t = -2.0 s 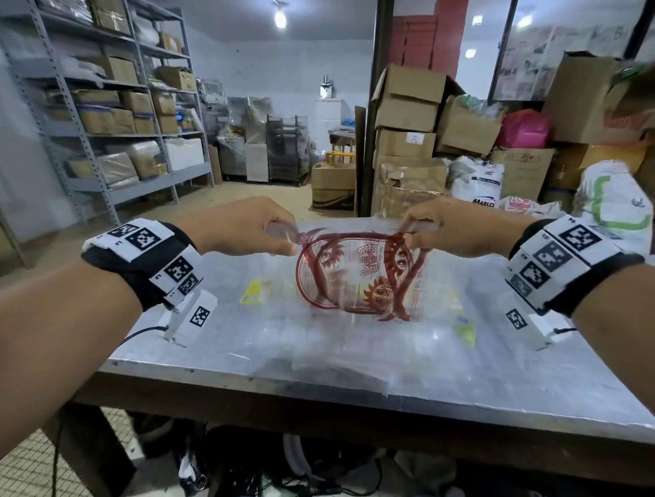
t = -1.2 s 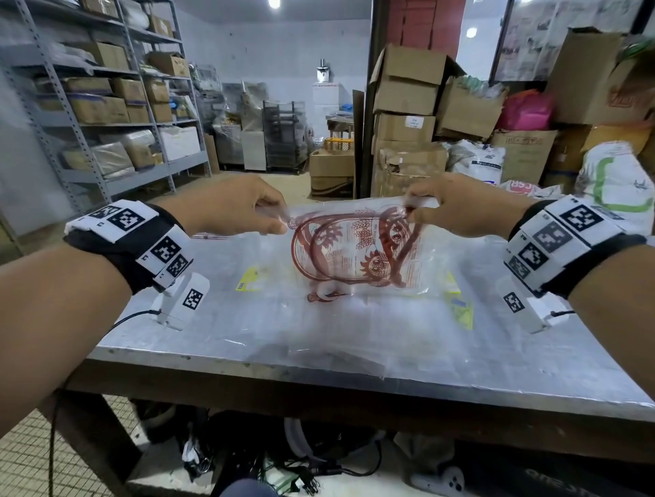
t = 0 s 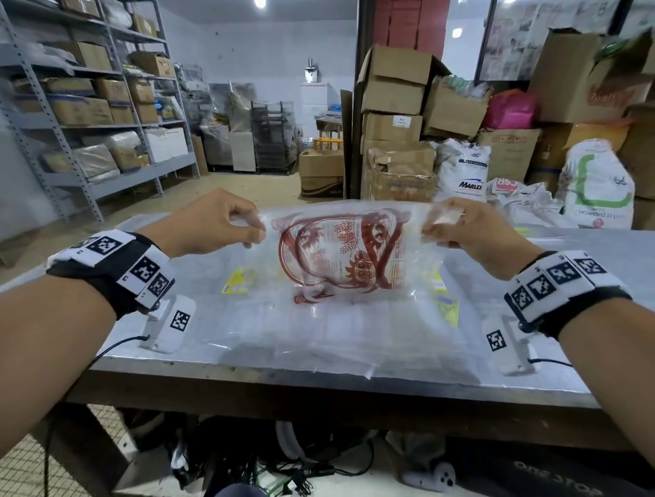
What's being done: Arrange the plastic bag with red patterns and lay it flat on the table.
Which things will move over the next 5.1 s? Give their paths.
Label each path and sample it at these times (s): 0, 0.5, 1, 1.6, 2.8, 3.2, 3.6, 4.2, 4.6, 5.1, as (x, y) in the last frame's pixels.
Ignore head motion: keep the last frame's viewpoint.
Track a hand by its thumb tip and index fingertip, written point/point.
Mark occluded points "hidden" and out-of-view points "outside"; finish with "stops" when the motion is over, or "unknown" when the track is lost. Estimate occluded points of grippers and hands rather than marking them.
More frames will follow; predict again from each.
stack of red-patterned plastic bags: (343, 251) (342, 251) (341, 250) (333, 249) (328, 247) (309, 231) (221, 196) (181, 191) (191, 217) (190, 227)
left hand: (264, 237)/(261, 239) (266, 232)/(263, 236) (261, 244)/(254, 233) (270, 236)/(264, 225) (252, 244)/(249, 237) (226, 222)/(222, 217) (138, 183)/(128, 174) (120, 171)/(111, 156) (142, 199)/(134, 185) (151, 204)/(139, 193)
right hand: (420, 235)/(426, 223) (401, 225)/(407, 215) (413, 224)/(413, 218) (396, 222)/(400, 214) (402, 225)/(399, 224) (383, 204)/(378, 200) (277, 166)/(280, 166) (223, 169)/(227, 168) (227, 195)/(228, 194) (226, 210)/(234, 206)

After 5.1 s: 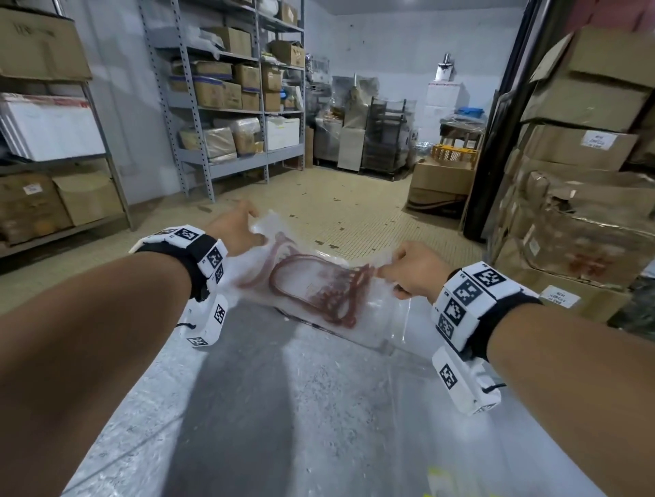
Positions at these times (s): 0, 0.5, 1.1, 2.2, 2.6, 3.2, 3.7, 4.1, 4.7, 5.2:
stack of red-patterned plastic bags: (312, 284) (306, 286) (325, 295) stops
left hand: (266, 236)/(253, 214) (248, 304)/(260, 280) (308, 404)/(307, 369) unknown
right hand: (377, 274)/(395, 273) (338, 344)/(352, 318) (426, 412)/(458, 388) unknown

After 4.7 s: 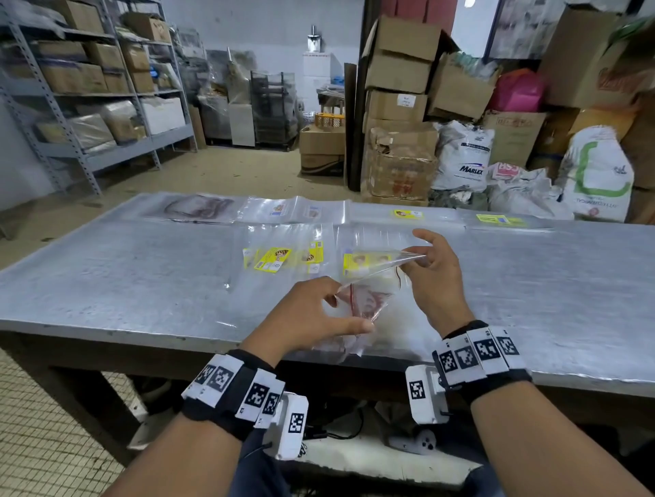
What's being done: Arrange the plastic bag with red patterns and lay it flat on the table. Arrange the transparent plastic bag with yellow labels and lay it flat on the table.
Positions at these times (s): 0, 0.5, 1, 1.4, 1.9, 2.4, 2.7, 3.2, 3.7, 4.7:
single red-patterned plastic bag: (368, 287) (337, 253) (321, 254) (283, 234) (189, 195) (178, 191) (182, 202) (183, 201) (181, 201) (181, 208)
left hand: (370, 326)/(354, 307) (326, 237)/(335, 236) (277, 248)/(287, 241) (207, 206)/(204, 200) (119, 170)/(117, 167) (126, 163)/(129, 160) (140, 182)/(142, 175) (164, 207)/(169, 191) (151, 220)/(156, 214) (289, 299)/(270, 289)
right hand: (401, 259)/(412, 232) (365, 256)/(381, 195) (391, 234)/(392, 233) (355, 197)/(358, 203) (250, 155)/(251, 157) (225, 165)/(223, 165) (228, 181)/(226, 181) (194, 209)/(205, 200) (198, 220)/(204, 214) (339, 294)/(355, 293)

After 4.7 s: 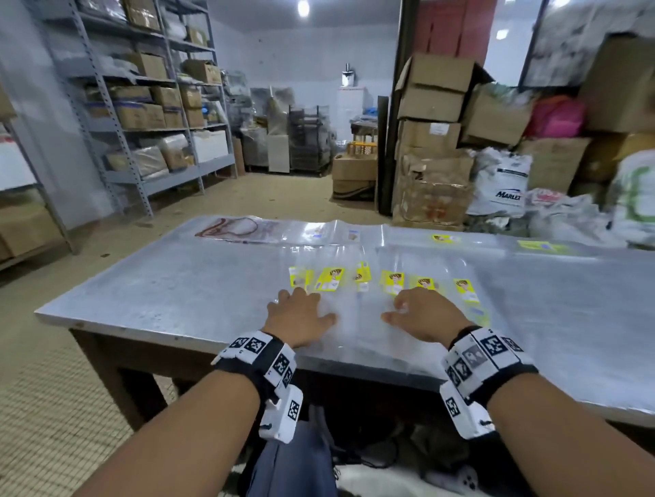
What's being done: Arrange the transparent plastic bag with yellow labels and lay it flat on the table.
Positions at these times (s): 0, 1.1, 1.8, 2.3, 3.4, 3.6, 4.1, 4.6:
bunch of clear yellow-label bags: (361, 282) (377, 291) (380, 296) (383, 281) (441, 238) (439, 253) (466, 251) (462, 292)
left hand: (335, 316)/(316, 306) (346, 303)/(323, 288) (395, 319)/(370, 289) (372, 287)/(356, 307) (423, 243)/(425, 240) (424, 254)/(427, 250) (447, 260)/(442, 250) (400, 332)/(393, 306)
right hand: (383, 314)/(398, 314) (394, 296)/(395, 300) (393, 280)/(390, 289) (410, 272)/(403, 263) (466, 226)/(461, 210) (460, 250)/(452, 246) (477, 254)/(485, 248) (472, 293)/(475, 290)

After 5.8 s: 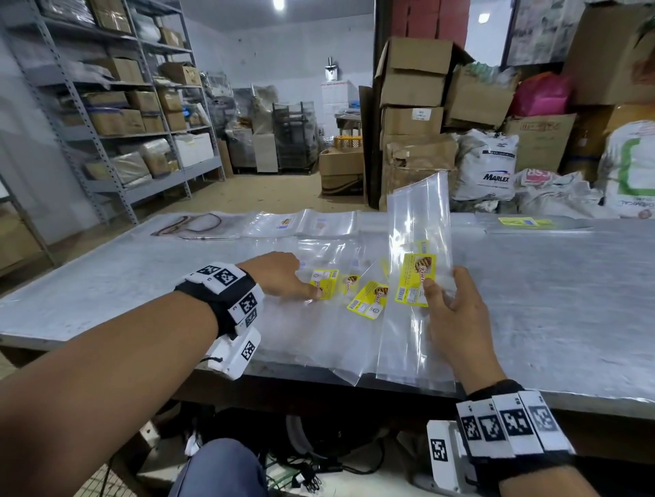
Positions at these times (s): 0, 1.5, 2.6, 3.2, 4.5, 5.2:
bunch of clear yellow-label bags: (416, 280) (473, 272) (464, 223) (647, 213) (446, 268) (436, 295)
clear yellow-label bag: (368, 299) (384, 282) (484, 218) hidden hidden hidden
clear yellow-label bag: (324, 284) (324, 284) (324, 284) (324, 284) hidden (334, 274)
left hand: (323, 292)/(296, 273) (363, 264)/(358, 259) (441, 232)/(441, 220) (611, 240)/(613, 217) (377, 270)/(364, 260) (343, 287)/(331, 281)
right hand: (429, 279)/(433, 277) (487, 272)/(493, 274) (497, 236)/(488, 237) outside (464, 257)/(465, 250) (451, 286)/(452, 276)

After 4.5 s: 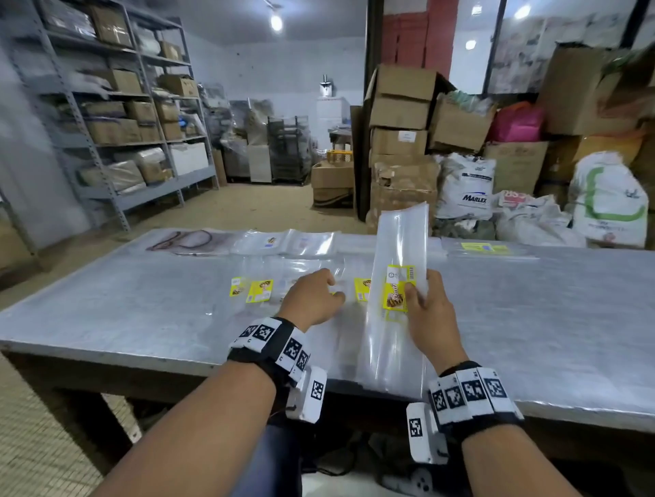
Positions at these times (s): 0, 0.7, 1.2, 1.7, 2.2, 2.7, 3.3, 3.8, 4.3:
bunch of clear yellow-label bags: (397, 292) (390, 314) (375, 284) (337, 284) (317, 300) (318, 301) (333, 306) (350, 251) (368, 264)
clear yellow-label bag: hidden (307, 289) (340, 271) (318, 270) hidden hidden hidden hidden hidden
clear yellow-label bag: (260, 291) (260, 291) (260, 291) (260, 291) (260, 291) (263, 264) (308, 271) (348, 243) hidden
left hand: (342, 292)/(333, 282) (314, 305)/(304, 299) (359, 289)/(347, 277) (321, 286)/(312, 272) (281, 313)/(253, 314) (268, 294)/(252, 283) (308, 306)/(292, 281) (343, 284)/(339, 264) (361, 275)/(355, 258)
right hand: (411, 284)/(413, 278) (401, 307)/(404, 299) (386, 275)/(383, 282) (338, 275)/(344, 272) (327, 293)/(335, 286) (329, 294)/(338, 284) (332, 281)/(346, 269) (357, 245)/(358, 238) (379, 258)/(386, 251)

